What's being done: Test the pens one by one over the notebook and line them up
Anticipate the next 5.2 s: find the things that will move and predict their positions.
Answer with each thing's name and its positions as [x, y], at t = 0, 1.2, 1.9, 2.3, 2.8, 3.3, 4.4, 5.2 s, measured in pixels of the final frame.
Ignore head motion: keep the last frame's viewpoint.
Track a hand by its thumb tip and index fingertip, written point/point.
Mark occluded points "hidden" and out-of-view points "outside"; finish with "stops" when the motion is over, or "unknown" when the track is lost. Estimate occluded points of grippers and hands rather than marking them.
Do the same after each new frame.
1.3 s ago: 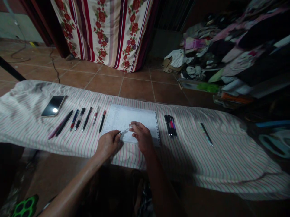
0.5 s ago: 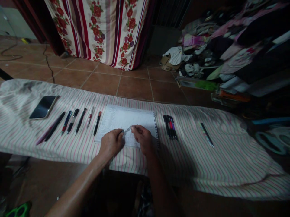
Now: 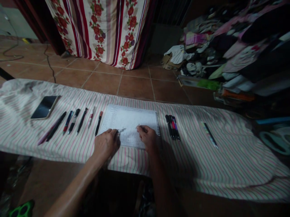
translucent white pen: [120, 132] [126, 135] [131, 138] [132, 140] [130, 140] [130, 139] [126, 137] [103, 139]
left hand: [116, 135]/[117, 134] [124, 136]/[125, 135] [129, 140]/[130, 139] [131, 142]/[132, 141] [128, 142]/[129, 139] [128, 142]/[130, 140] [126, 140]/[127, 137] [106, 137]/[108, 136]

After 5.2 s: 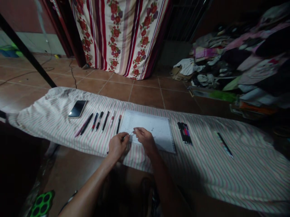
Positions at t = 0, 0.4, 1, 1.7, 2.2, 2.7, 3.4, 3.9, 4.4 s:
translucent white pen: [125, 137] [118, 143] [114, 142] [113, 138] [122, 138] [128, 143] [132, 152] [128, 168] [129, 199]
left hand: [128, 136]/[129, 136] [122, 140]/[122, 140] [113, 142]/[114, 141] [112, 139]/[114, 138] [120, 139]/[121, 139] [129, 144]/[130, 142] [132, 152]/[133, 148] [131, 169]/[132, 162] [128, 197]/[129, 186]
right hand: [135, 130]/[133, 130] [132, 135]/[134, 132] [120, 137]/[121, 136] [118, 134]/[119, 134] [131, 134]/[131, 135] [133, 141]/[133, 143] [139, 151]/[138, 150] [138, 172]/[138, 167] [155, 216]/[149, 195]

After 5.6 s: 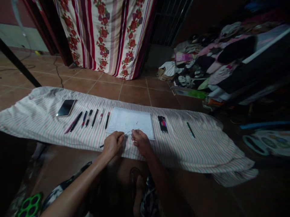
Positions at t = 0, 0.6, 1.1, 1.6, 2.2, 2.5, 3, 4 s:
translucent white pen: [122, 135] [117, 129] [125, 126] [128, 128] [123, 128] [123, 128] [123, 128] [124, 126]
small metal pen tip: [136, 122] [136, 122] [136, 122] [136, 122] [136, 122] [136, 122] [137, 122] [129, 122]
thin white pen refill: [129, 133] [139, 124] [134, 123] hidden hidden hidden hidden hidden
left hand: [123, 135]/[124, 134] [119, 129]/[122, 125] [125, 128]/[127, 125] [128, 129]/[130, 127] [124, 128]/[124, 128] [124, 129]/[125, 128] [124, 129]/[125, 128] [125, 127]/[126, 126]
right hand: [132, 131]/[133, 133] [145, 121]/[145, 122] [142, 120]/[141, 122] [133, 124]/[132, 125] [144, 123]/[144, 121] [143, 126]/[143, 125] [137, 122]/[139, 124] [130, 119]/[129, 122]

